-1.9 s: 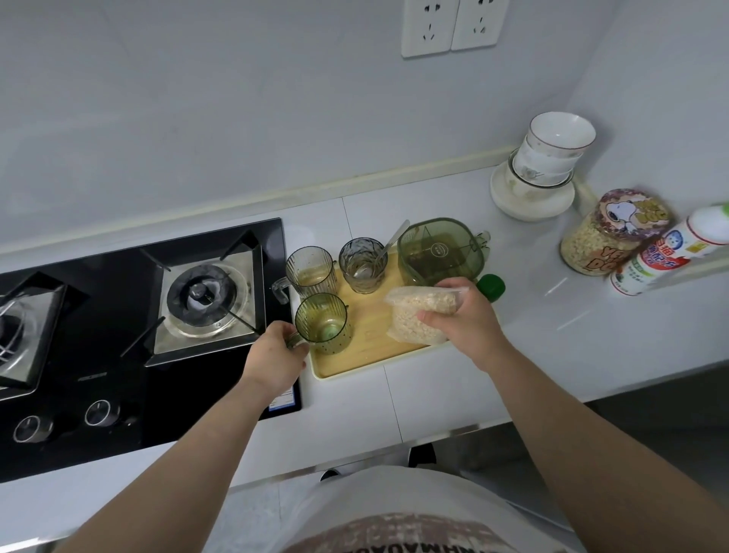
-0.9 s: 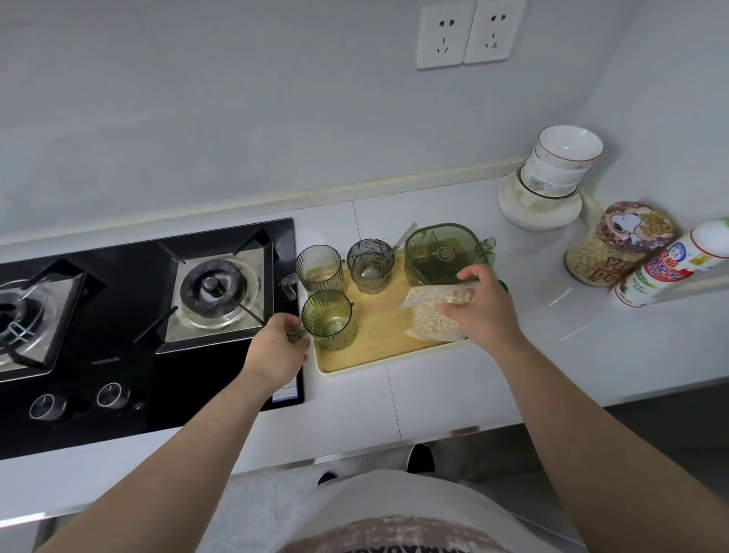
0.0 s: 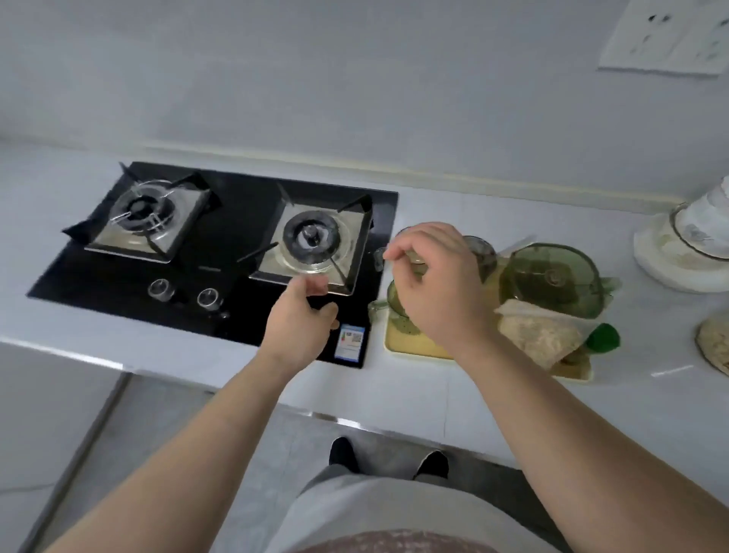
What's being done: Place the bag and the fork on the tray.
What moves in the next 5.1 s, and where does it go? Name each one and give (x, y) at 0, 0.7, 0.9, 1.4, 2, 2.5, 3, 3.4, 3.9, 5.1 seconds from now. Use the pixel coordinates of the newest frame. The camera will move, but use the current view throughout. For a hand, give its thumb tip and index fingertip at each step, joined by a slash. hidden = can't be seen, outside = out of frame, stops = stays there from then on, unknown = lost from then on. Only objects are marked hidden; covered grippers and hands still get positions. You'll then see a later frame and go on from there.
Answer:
left hand: (331, 304)/(327, 284) outside outside unknown
right hand: (409, 258)/(393, 259) outside outside outside outside outside outside outside outside outside

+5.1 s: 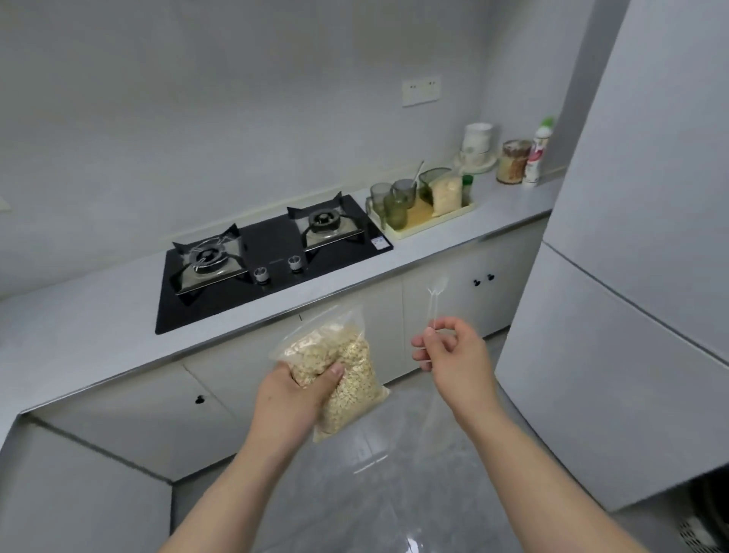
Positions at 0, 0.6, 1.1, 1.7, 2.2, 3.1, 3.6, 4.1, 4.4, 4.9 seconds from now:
clear bag of oats: (336, 372) (423, 201) (443, 178) (433, 181) stops
clear plastic fork: (435, 299) (466, 180) (461, 163) (448, 160) (448, 137) (466, 152) stops
left hand: (340, 365)/(317, 374) (428, 199)/(416, 200) (441, 176)/(435, 177) (426, 178)/(424, 178) (417, 174)/(423, 169) (428, 157)/(433, 158) (424, 159)/(421, 158) (433, 149)/(432, 154) (445, 169)/(443, 176) (440, 180)/(440, 180)
right hand: (430, 331)/(427, 329) (471, 205)/(467, 205) (460, 173)/(457, 180) (449, 174)/(449, 179) (453, 149)/(450, 153) (454, 162)/(464, 168) (451, 164)/(456, 165) stops

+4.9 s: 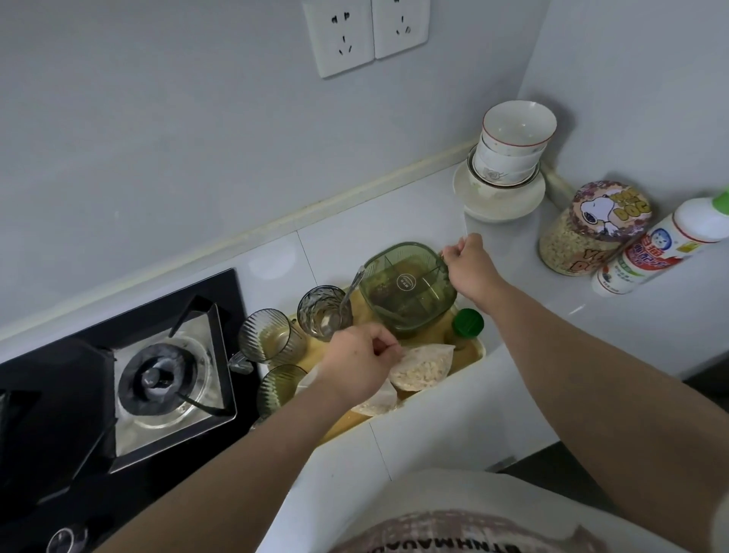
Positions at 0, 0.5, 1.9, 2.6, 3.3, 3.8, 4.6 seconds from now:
clear plastic fork: (467, 225) (469, 224) (441, 189) (362, 247) hidden hidden hidden
left hand: (398, 346)/(397, 349) (401, 354)/(387, 314) (401, 358)/(403, 288) (409, 353)/(411, 287) (408, 353)/(408, 296) (398, 349)/(389, 305) (386, 333)/(388, 330)
right hand: (451, 244)/(456, 246) (451, 249)/(454, 250) (464, 195)/(460, 216) (373, 214)/(366, 224) (362, 268)/(375, 267) (407, 237)/(408, 239) (424, 265)/(434, 248)

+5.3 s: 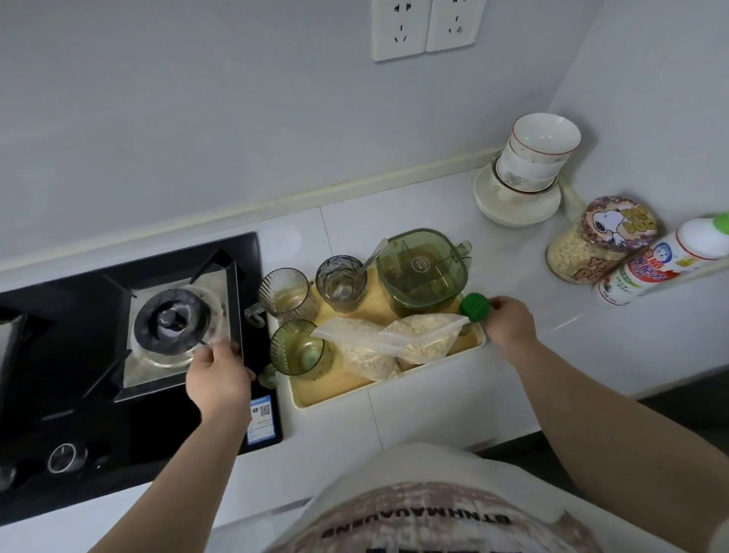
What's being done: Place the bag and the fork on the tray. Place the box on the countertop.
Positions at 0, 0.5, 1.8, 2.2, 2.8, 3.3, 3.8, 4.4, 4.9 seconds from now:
yellow rectangular tray: (374, 317) (371, 316) (391, 215) (390, 218) (375, 241) stops
left hand: (225, 345)/(242, 350) (291, 399)/(298, 403) (320, 293)/(328, 283) (323, 292)/(332, 282) (336, 300)/(337, 298) (274, 365)/(283, 352) outside unknown
right hand: (483, 308)/(479, 313) (482, 319)/(478, 334) (481, 248)/(484, 235) (479, 243)/(482, 232) (480, 267)/(477, 258) (369, 328)/(364, 328) outside unknown

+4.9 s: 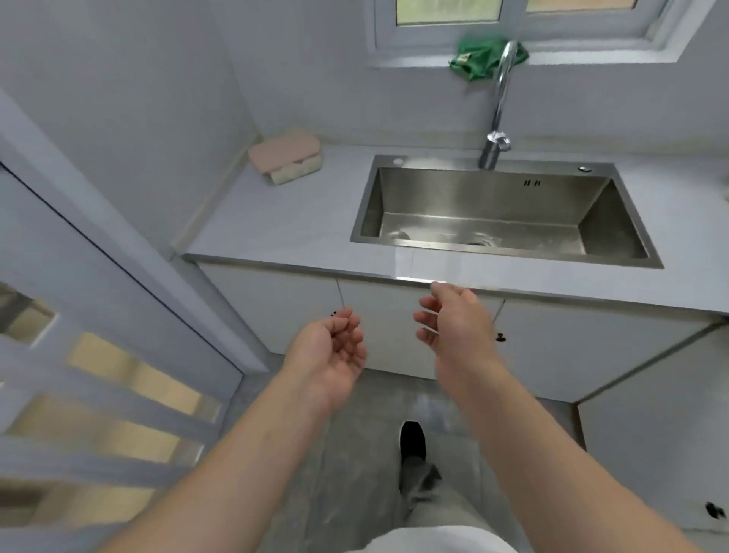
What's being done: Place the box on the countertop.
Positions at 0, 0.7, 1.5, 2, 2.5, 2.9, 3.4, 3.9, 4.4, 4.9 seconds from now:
food box with pink lid: (286, 156) (286, 156) (283, 153) (286, 131) (334, 96) (392, 89) (514, 315) hidden hidden hidden
left hand: (349, 330)/(355, 312) (263, 171)/(264, 162) (260, 156)/(267, 163) (268, 128)/(266, 135) (319, 86)/(319, 90) (381, 65)/(386, 75) (521, 235)/(529, 246) unknown
right hand: (435, 287)/(429, 288) (323, 136)/(327, 142) (304, 130)/(325, 143) (312, 119)/(317, 122) (362, 88)/(374, 111) (435, 84)/(448, 113) (620, 449)/(631, 439) unknown

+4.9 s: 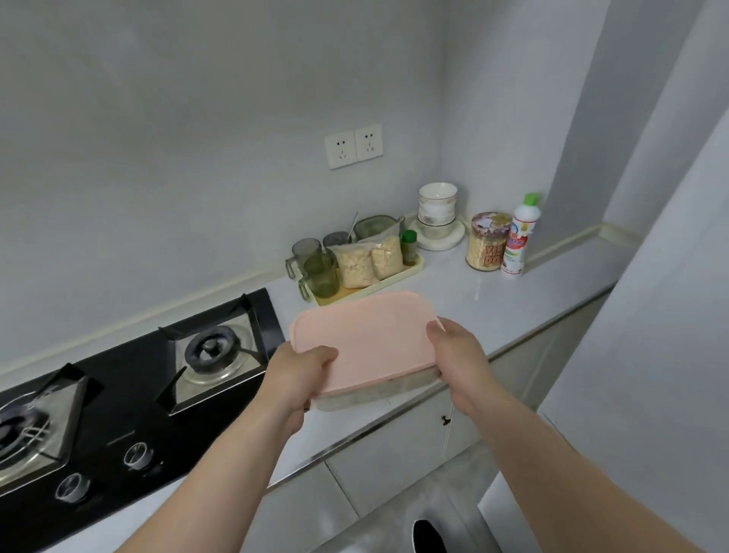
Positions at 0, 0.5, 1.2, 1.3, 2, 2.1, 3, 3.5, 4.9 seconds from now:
food box with pink lid: (368, 345) (404, 296) (425, 268) (425, 268) (429, 251) (429, 251) hidden hidden hidden
left hand: (333, 348)/(322, 344) (379, 314)/(370, 316) (409, 283)/(402, 285) (409, 282)/(404, 285) (353, 287)/(343, 288) (338, 287)/(328, 288) outside outside outside
right hand: (436, 322)/(419, 319) (450, 291)/(441, 288) (463, 262)/(462, 263) (463, 261)/(466, 262) (406, 258)/(402, 274) (387, 247)/(389, 265) outside outside outside

